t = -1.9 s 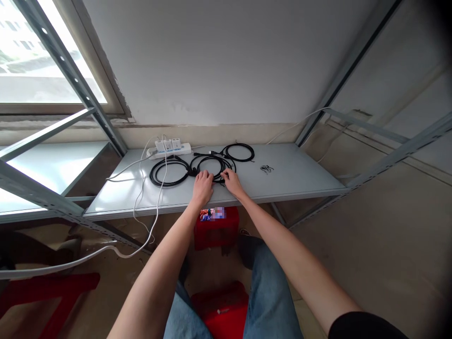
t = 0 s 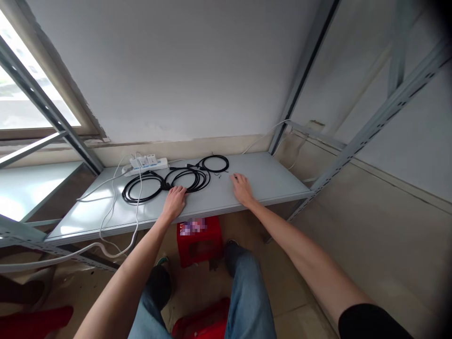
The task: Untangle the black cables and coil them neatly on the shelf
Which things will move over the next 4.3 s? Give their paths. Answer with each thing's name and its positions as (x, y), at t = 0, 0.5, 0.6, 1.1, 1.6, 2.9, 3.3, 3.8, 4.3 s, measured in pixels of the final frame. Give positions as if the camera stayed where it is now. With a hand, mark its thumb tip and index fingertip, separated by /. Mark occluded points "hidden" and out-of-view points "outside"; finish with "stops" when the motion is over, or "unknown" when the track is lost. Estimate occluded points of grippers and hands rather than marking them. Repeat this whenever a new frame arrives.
right hand: (237, 186)/(230, 178) (220, 184)/(213, 179) (222, 187)/(216, 182) (230, 189)/(226, 178) (204, 178)/(210, 170) (205, 181)/(206, 181) (206, 182)/(208, 171) (205, 178)/(210, 172) (205, 183)/(203, 180)

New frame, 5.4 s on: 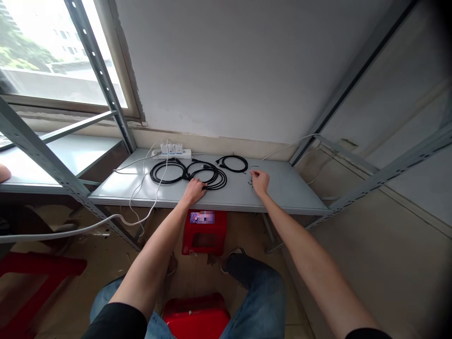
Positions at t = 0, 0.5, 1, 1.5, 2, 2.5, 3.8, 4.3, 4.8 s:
large coiled black cable: (208, 176) (207, 176) (209, 177) (213, 192) (210, 201) (203, 198) (201, 190) (203, 187) (205, 185)
small coiled black cable: (202, 172) (202, 172) (202, 172) (202, 172) (202, 172) (202, 171) (202, 162) stops
left hand: (205, 186)/(204, 189) (206, 185)/(204, 189) (205, 186)/(205, 190) (208, 205)/(210, 207) (207, 215)/(201, 219) (199, 208)/(193, 212) (182, 194)/(196, 188) (199, 191)/(202, 187) (198, 189)/(200, 186)
right hand: (248, 170)/(250, 176) (260, 174)/(259, 177) unknown

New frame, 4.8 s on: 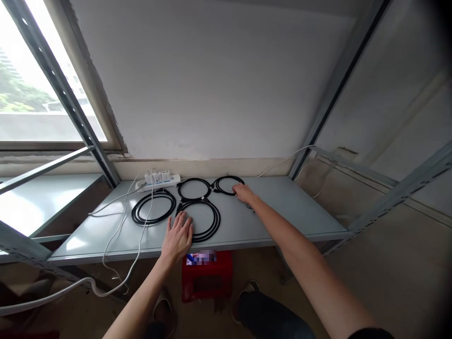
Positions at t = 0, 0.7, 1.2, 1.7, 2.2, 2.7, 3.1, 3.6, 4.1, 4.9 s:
coiled black cable with loose plug ends: (230, 186) (221, 167) (195, 201) (191, 206) (189, 208) (189, 209) stops
left hand: (190, 226)/(193, 221) (191, 226)/(193, 219) (191, 213)/(184, 208) (185, 213)/(175, 201) (193, 222)/(196, 219) (191, 223)/(196, 219) (190, 222)/(195, 220) (189, 223)/(194, 221) (189, 224)/(193, 220) (190, 221)/(193, 218)
right hand: (238, 195)/(233, 194) (232, 164)/(235, 163) (212, 203)/(217, 204) (209, 210)/(208, 214) (208, 211)/(208, 215) (210, 215)/(207, 217) (207, 210)/(206, 219) (205, 215)/(203, 219) (205, 216)/(204, 218) (203, 214)/(199, 213)

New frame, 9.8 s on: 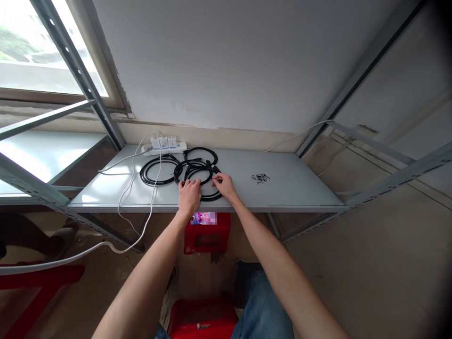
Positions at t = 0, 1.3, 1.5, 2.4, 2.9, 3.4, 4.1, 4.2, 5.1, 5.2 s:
coiled black cable with loose plug ends: (194, 172) (194, 172) (194, 172) (194, 173) (193, 174) (193, 173) (192, 174) (191, 174) (183, 163) (180, 153)
left hand: (197, 187)/(202, 188) (197, 187)/(202, 188) (197, 187)/(202, 188) (194, 191)/(200, 187) (193, 191)/(199, 185) (194, 190)/(200, 186) (195, 191)/(200, 187) (195, 190)/(200, 188) (184, 169)/(186, 174) (173, 157)/(174, 170)
right hand: (213, 180)/(212, 181) (215, 179)/(210, 184) (208, 182)/(209, 184) (211, 183)/(214, 184) (213, 182)/(213, 185) (218, 176)/(213, 178) (218, 170)/(215, 173) (227, 168)/(223, 170) (278, 211)/(269, 206) (278, 213)/(268, 208)

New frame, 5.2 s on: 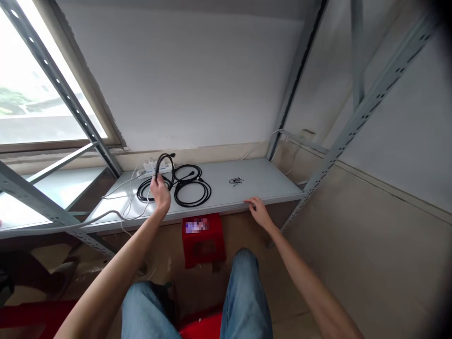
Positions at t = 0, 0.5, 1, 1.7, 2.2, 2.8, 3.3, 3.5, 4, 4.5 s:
coiled black cable with loose plug ends: (165, 172) (183, 182) (187, 179) (184, 188) stops
left hand: (160, 176)/(162, 185) (168, 182)/(165, 195) (175, 178)/(175, 183) (195, 197)/(193, 198) (191, 194)/(192, 196) stops
right hand: (249, 207)/(241, 205) (195, 185)/(196, 187) unknown

